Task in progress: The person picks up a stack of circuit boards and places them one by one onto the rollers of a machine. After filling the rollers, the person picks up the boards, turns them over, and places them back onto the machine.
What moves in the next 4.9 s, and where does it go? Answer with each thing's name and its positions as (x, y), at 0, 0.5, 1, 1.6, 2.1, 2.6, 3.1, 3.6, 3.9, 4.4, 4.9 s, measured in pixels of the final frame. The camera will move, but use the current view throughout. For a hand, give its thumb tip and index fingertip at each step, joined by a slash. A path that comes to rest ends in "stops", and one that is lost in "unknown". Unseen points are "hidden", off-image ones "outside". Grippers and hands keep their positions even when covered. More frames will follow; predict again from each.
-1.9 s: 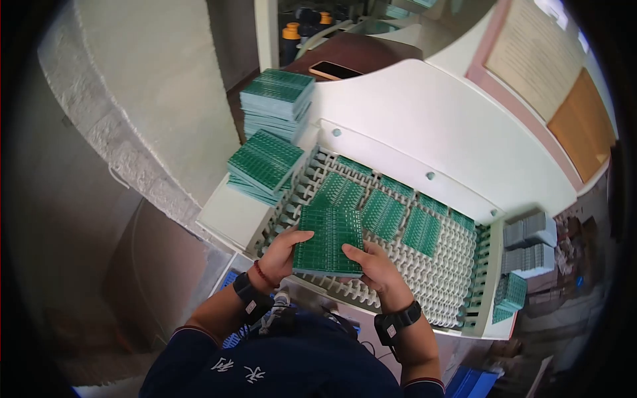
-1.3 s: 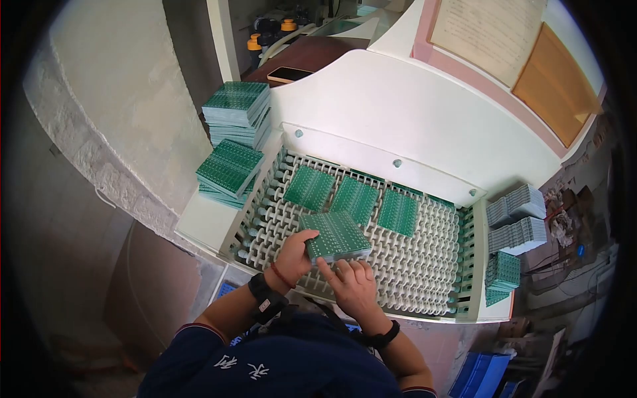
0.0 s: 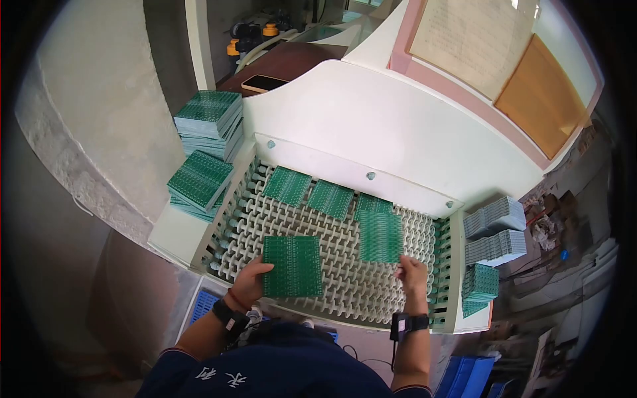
stack of green circuit boards: (292, 266) (277, 276) (245, 279) (239, 283) (271, 278) (266, 280) (256, 281) (239, 283) (241, 286) (238, 272) (240, 275)
green circuit board: (380, 237) (401, 219) (401, 219) (401, 219) (401, 219) (401, 219) (401, 219) hidden hidden hidden hidden
green circuit board: hidden hidden (277, 246) (259, 194) stops
green circuit board: hidden hidden hidden (277, 237) (307, 194) stops
green circuit board: hidden hidden hidden hidden hidden (364, 254) (356, 230) stops
green circuit board: hidden hidden hidden hidden hidden hidden (414, 256) (373, 241) stops
green circuit board: hidden hidden hidden hidden hidden hidden hidden (308, 255) (248, 227) stops
green circuit board: hidden hidden hidden hidden hidden hidden hidden hidden hidden (240, 256) (331, 264)
left hand: (272, 264)/(284, 252) (261, 278)/(265, 262) (225, 276)/(240, 263) (219, 283)/(231, 268) (254, 276)/(261, 264) (255, 278)/(261, 267) (230, 276)/(246, 267) (213, 283)/(228, 269) (213, 283)/(227, 269) (231, 271)/(237, 259) (231, 274)/(236, 263)
right hand: (401, 256)/(397, 258) (387, 255)/(391, 255) (327, 258)/(326, 265) (316, 245)/(314, 248) (306, 285)/(306, 285) (395, 264)/(392, 267) (439, 265)/(435, 269) (347, 268)/(344, 272) (280, 266)/(278, 270) (312, 275)/(311, 280) (379, 277)/(376, 281)

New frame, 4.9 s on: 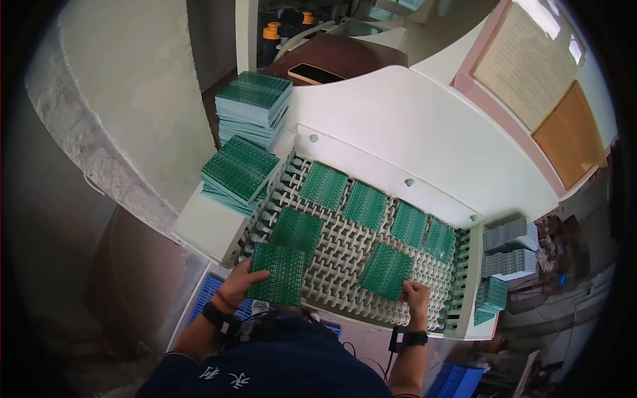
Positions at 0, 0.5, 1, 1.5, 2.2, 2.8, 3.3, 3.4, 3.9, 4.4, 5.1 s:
stack of green circuit boards: (277, 274) (288, 274) (281, 276) (292, 276) (291, 271) (293, 274) (278, 276) (274, 277) (276, 272) (289, 264) (281, 270)
green circuit board: (386, 271) (400, 251) (400, 251) (400, 251) (400, 251) (392, 235) (390, 214) stops
green circuit board: hidden (361, 255) (357, 242) (357, 242) (356, 227) (353, 201) stops
green circuit board: hidden hidden (422, 265) (426, 268) (428, 251) stops
green circuit board: hidden hidden hidden hidden hidden hidden (329, 252) (346, 245) (302, 218) stops
green circuit board: hidden hidden hidden hidden hidden hidden hidden hidden hidden (296, 263) (359, 239)
left hand: (268, 273)/(273, 260) (278, 275)/(283, 263) (272, 276)/(277, 263) (283, 273)/(287, 262) (273, 277)/(277, 262) (277, 279)/(280, 264) (262, 273)/(270, 262) (251, 271)/(265, 261) (255, 267)/(265, 256) (281, 263)/(284, 251) (262, 264)/(272, 256)
right hand: (406, 281)/(402, 284) (382, 264)/(378, 268) (438, 275)/(433, 278) (439, 282)/(435, 284) (338, 261)/(353, 242) (364, 257)/(383, 244) (354, 270)/(352, 274) (365, 264)/(363, 268) (320, 262)/(317, 265) (329, 275)/(328, 280) (432, 275)/(431, 277)

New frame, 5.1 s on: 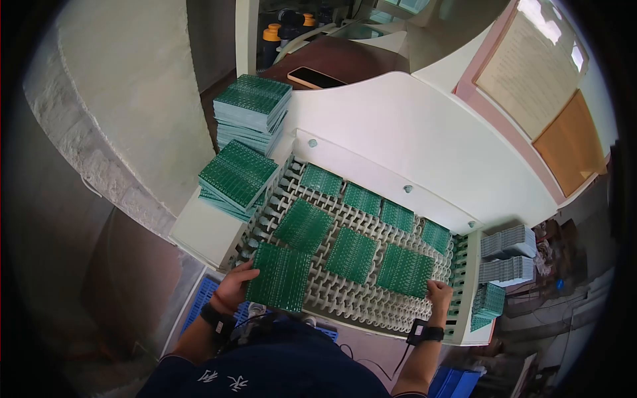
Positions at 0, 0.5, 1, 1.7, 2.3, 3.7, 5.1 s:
stack of green circuit boards: (279, 277) (295, 281) hidden hidden hidden hidden hidden
stack of green circuit boards: (238, 174) (238, 174) (238, 174) (237, 174) (236, 184) (337, 283) (321, 281)
green circuit board: (404, 271) (437, 274) stops
green circuit board: hidden hidden (281, 270) (321, 186) stops
green circuit board: hidden hidden (337, 292) (342, 284) (370, 207) stops
left hand: (259, 271)/(270, 263) (277, 279)/(286, 269) (272, 270)/(267, 246) (232, 203)/(240, 214) (231, 211)/(237, 223) (320, 293)/(331, 272) (304, 285)/(314, 269)
right hand: (429, 281)/(428, 283) (377, 289)/(374, 288) (355, 303)/(355, 309) (354, 303)/(355, 305) (352, 308)/(354, 306) (351, 307)/(345, 297) (447, 280)/(444, 280)

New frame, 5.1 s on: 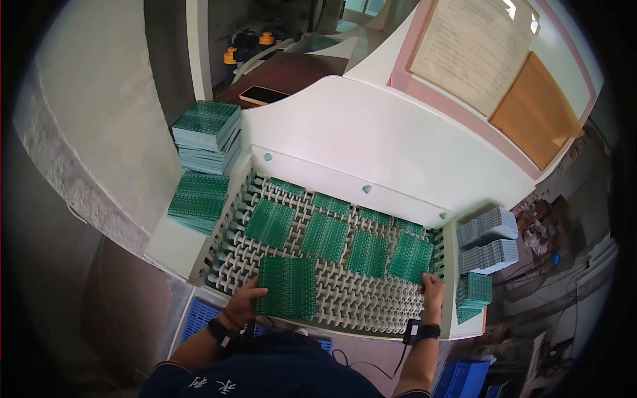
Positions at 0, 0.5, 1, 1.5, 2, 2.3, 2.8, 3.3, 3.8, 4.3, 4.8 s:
stack of green circuit boards: (286, 287) (283, 289) (244, 296) (245, 292) (248, 296) (255, 298) (271, 299) (272, 301) (253, 301) (250, 304) (245, 299)
green circuit board: (410, 258) (389, 247) stops
green circuit board: hidden hidden (289, 255) (247, 238) stops
green circuit board: hidden hidden hidden hidden (287, 263) (296, 246) stops
green circuit board: hidden hidden hidden hidden hidden (353, 274) (339, 258) stops
green circuit board: hidden hidden hidden hidden hidden hidden (302, 292) (402, 278) (370, 268) stops
green circuit board: hidden hidden hidden hidden hidden hidden hidden hidden (307, 278) (256, 251) (256, 251)
left hand: (266, 291)/(275, 275) (265, 293)/(271, 277) (222, 298)/(235, 284) (226, 298)/(232, 281) (229, 295)/(238, 283) (237, 299)/(244, 286) (256, 298)/(264, 288) (253, 300)/(260, 289) (231, 298)/(245, 288) (223, 304)/(233, 288) (233, 297)/(241, 285)
right hand: (422, 275)/(420, 276) (334, 290)/(333, 290) (321, 271)/(318, 275) (278, 291)/(277, 297) (341, 272)/(338, 278) (383, 280)/(380, 285) (337, 299)/(336, 303) (404, 287)/(413, 284) (330, 290)/(330, 296) (277, 280)/(277, 285) (316, 292)/(315, 298)

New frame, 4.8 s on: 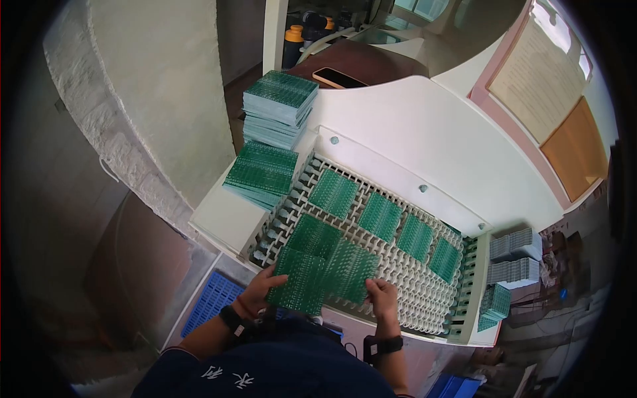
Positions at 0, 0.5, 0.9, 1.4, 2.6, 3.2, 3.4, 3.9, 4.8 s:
stack of green circuit boards: (298, 281) (310, 284) (324, 284) (320, 285) (296, 287) (296, 276) (298, 276) (307, 283) (304, 279)
green circuit board: (350, 272) (389, 221) stops
green circuit board: hidden (408, 281) (431, 228) stops
green circuit board: hidden hidden hidden (443, 287) (458, 236) stops
green circuit board: hidden hidden hidden hidden hidden (357, 275) (380, 239) stops
green circuit board: hidden hidden hidden hidden hidden hidden (382, 286) (401, 289) (410, 271)
green circuit board: hidden hidden hidden hidden hidden hidden hidden (441, 301) (457, 271)
left hand: (286, 278)/(294, 266) (292, 281)/(300, 269) (309, 281)/(315, 268) (300, 281)/(311, 272) (271, 284)/(285, 270) (285, 275)/(290, 265) (285, 275)/(290, 265) (295, 280)/(301, 270) (284, 275)/(295, 264)
right hand: (366, 281)/(363, 287) (421, 289)/(418, 292) (353, 302)/(349, 301) (450, 302)/(451, 301) (328, 273)/(326, 280) (375, 287)/(372, 292) (403, 294)/(399, 298) (440, 311)/(444, 311) (398, 295)/(417, 284)

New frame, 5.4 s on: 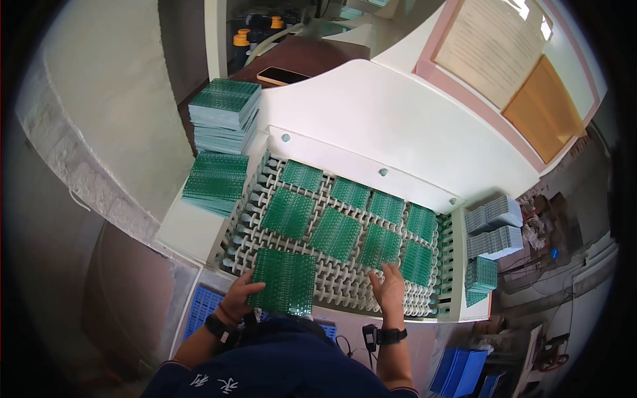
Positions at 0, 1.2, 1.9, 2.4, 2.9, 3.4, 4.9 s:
stack of green circuit boards: (283, 282) (262, 283) (281, 280) (279, 283) (274, 279) (266, 276) hidden
green circuit board: hidden (295, 260) (321, 250) (321, 250) (327, 241) (327, 234) (327, 234)
green circuit board: hidden hidden (347, 269) (368, 255) stops
left hand: (262, 284)/(270, 269) (237, 286)/(250, 272) (265, 278)/(275, 267) (253, 279)/(268, 268) (251, 280)/(262, 269) (246, 278)/(252, 265) (263, 270)/(271, 266)
right hand: (369, 276)/(382, 266) (317, 277)/(314, 284) (369, 285)/(365, 289) (428, 287)/(429, 289) (324, 270)/(327, 261) (300, 283)/(299, 286) (366, 281)/(365, 285)

